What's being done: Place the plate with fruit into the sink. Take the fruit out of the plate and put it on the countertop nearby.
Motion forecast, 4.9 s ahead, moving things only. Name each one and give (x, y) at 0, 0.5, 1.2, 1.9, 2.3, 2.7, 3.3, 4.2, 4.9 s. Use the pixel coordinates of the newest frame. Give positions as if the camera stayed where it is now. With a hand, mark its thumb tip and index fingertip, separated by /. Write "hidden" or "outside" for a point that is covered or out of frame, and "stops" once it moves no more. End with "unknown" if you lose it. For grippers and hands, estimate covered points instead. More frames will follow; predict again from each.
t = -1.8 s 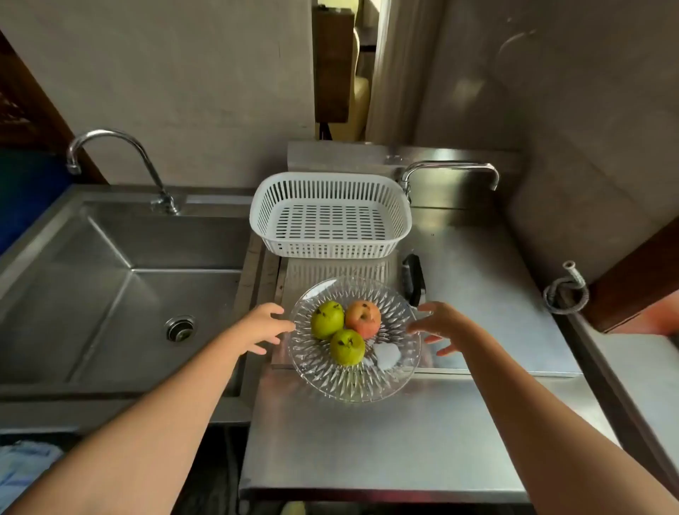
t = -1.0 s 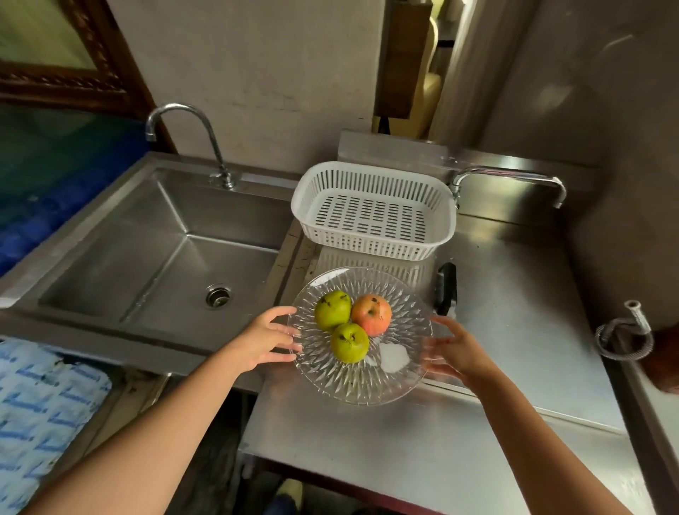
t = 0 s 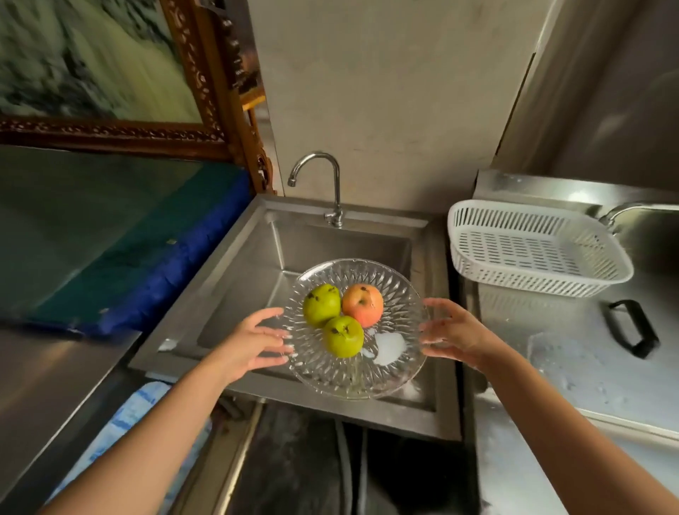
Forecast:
clear glass plate: (354, 328) (299, 297) (318, 321) (318, 335) stops
red-yellow apple: (363, 305) (305, 276) (322, 310) (322, 324) (322, 324) (322, 324) (322, 324) hidden hidden
oval green pear: (323, 305) (274, 276) (304, 309) (305, 323) (304, 319) (303, 318) (268, 245) (108, 250) (104, 254)
round green pear: (343, 337) (284, 300) (307, 323) (309, 336) (306, 329) (307, 331) (291, 251) (138, 238) (135, 240)
left hand: (284, 345)/(289, 312) (237, 302)/(246, 279) (280, 319)/(285, 307) (283, 329)/(285, 318) (300, 328)/(303, 306) (302, 327)/(304, 313) (271, 250)/(269, 241) (118, 253)/(104, 249) (110, 252)/(72, 255)
right hand: (423, 342)/(416, 307) (347, 310)/(350, 282) (345, 332)/(352, 315) (342, 340)/(354, 329) (299, 343)/(313, 324) (301, 336)/(314, 325) (284, 254)/(296, 245) (133, 241)/(144, 229) (142, 241)/(156, 225)

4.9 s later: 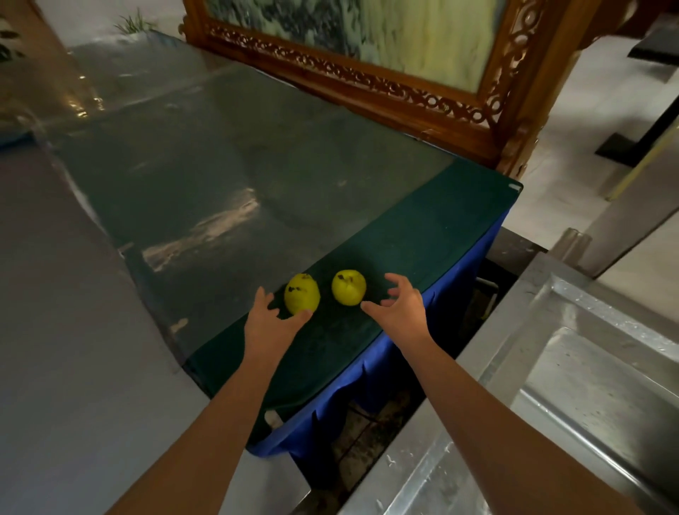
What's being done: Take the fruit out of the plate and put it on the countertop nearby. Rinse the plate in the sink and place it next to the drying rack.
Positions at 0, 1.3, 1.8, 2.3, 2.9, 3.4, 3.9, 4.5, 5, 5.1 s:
clear glass plate: outside outside outside outside outside outside outside outside (562, 495) (565, 479)
red-yellow apple: hidden outside outside (496, 381) (287, 344) (289, 344) (289, 344) hidden hidden hidden
left hand: (315, 311)/(264, 284) outside outside/(579, 503) (483, 395)/(477, 352) (284, 352)/(278, 327) (292, 327)/(279, 299) (535, 454)/(524, 422) outside/(490, 508) (529, 498)/(525, 466) (529, 488)/(528, 459)
right hand: (363, 305)/(388, 275) outside outside (500, 407)/(510, 370) (293, 356)/(300, 324) (317, 354)/(326, 321) (578, 475)/(587, 445) outside outside outside

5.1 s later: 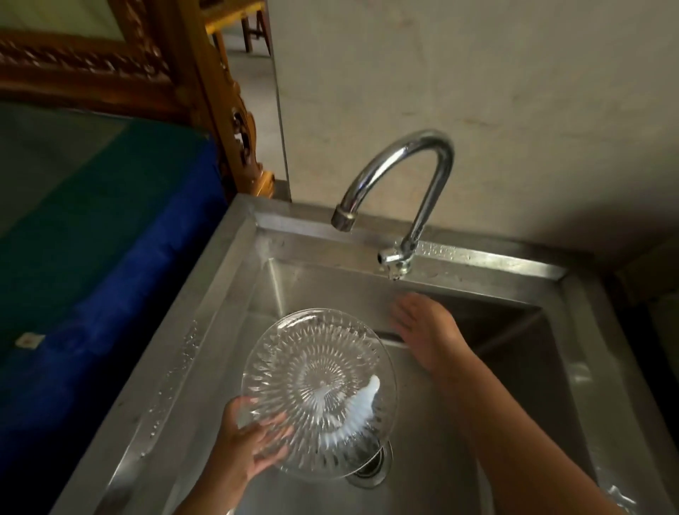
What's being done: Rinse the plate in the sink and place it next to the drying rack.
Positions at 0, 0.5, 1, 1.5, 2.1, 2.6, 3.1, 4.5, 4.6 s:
clear glass plate: (320, 392) (325, 378) (327, 315) (312, 345) (319, 365) (322, 351) (339, 322) (607, 438) outside
chrome faucet handle: (390, 260) (394, 245) (392, 257) (392, 257) (388, 259) (397, 257) stops
left hand: (275, 431)/(264, 404) (277, 426)/(266, 395) (264, 320)/(263, 295) (246, 358)/(248, 328) (263, 391)/(250, 354) (261, 374)/(246, 336) (258, 353)/(250, 317) (436, 396)/(448, 327) (499, 428)/(514, 353)
right hand: (406, 304)/(400, 305) (399, 247)/(389, 245) (373, 353)/(372, 342) (387, 352)/(381, 332) (409, 277)/(390, 251) (384, 362)/(377, 347) (411, 345)/(406, 326) outside outside

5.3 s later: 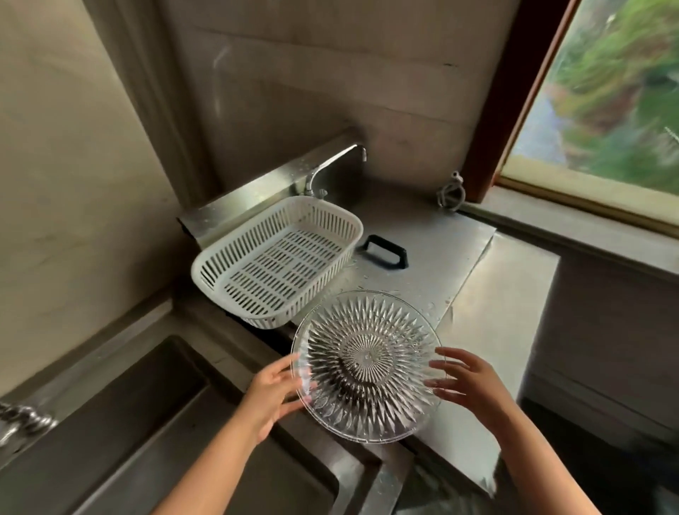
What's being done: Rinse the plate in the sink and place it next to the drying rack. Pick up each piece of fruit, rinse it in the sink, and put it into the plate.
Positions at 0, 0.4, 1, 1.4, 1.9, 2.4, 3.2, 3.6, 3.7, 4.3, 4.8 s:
chrome faucet handle: (13, 427) (13, 427) (13, 427) (13, 427) (13, 427) (13, 427) (13, 427) (13, 427) (13, 427) outside outside
left hand: (304, 384)/(304, 357) (311, 375)/(308, 351) (312, 365)/(303, 346) (271, 363)/(260, 345) outside unknown
right hand: (442, 366)/(433, 353) (441, 362)/(435, 347) (446, 359)/(440, 343) (404, 331)/(399, 312) outside/(58, 495) outside unknown

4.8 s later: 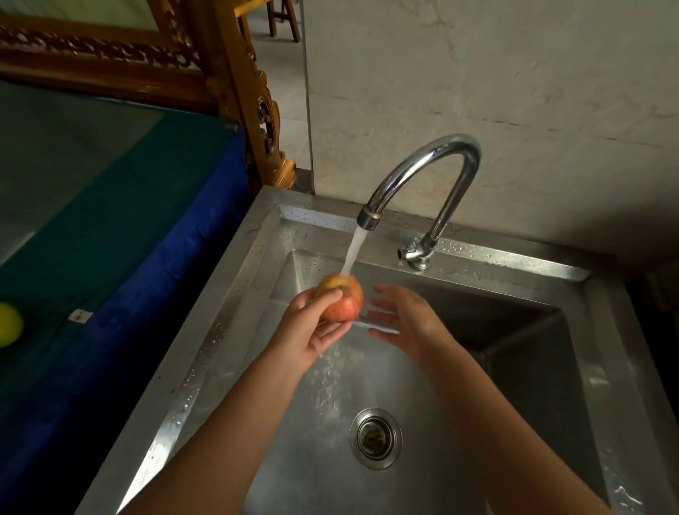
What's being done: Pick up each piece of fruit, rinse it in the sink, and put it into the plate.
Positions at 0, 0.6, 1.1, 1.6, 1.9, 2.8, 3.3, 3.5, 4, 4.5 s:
red-yellow apple: (339, 298) (339, 298) (344, 285) (344, 288) (345, 291) outside outside outside outside hidden
left hand: (341, 290)/(334, 284) (333, 284)/(339, 286) (337, 266)/(344, 276) (333, 270)/(340, 277) (336, 274)/(342, 280) outside outside outside outside outside
right hand: (378, 287)/(367, 289) (336, 308)/(340, 280) (414, 232)/(416, 252) (407, 242)/(407, 250) (404, 275)/(408, 282) outside outside outside outside outside

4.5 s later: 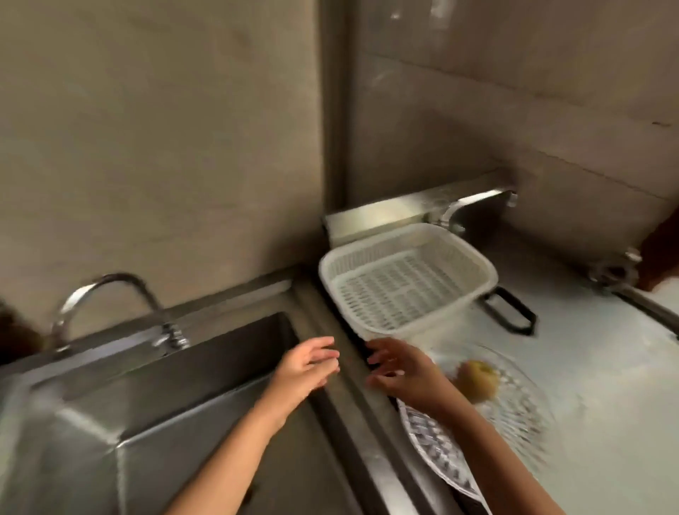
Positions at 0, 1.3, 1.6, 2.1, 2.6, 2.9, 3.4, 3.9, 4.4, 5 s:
oval green pear: hidden outside outside outside (93, 401) (94, 402) (80, 396) (79, 402) (96, 400) (77, 395)
chrome faucet handle: (164, 339) (164, 339) (164, 339) (164, 339) (151, 346) (136, 345) (123, 347) (123, 347) (123, 347) (134, 345)
left hand: (336, 362)/(337, 342) outside outside outside (99, 402)/(101, 393) (105, 404)/(94, 391) (92, 395)/(74, 375) (59, 402)/(74, 382) (79, 397)/(112, 384) (54, 392)/(93, 384)
right hand: (368, 382)/(366, 347) outside outside (40, 448)/(32, 435) (154, 352)/(147, 353) (134, 345)/(131, 352) (73, 384)/(76, 399) (88, 383)/(75, 390) (88, 403)/(88, 392) (142, 344)/(134, 335)

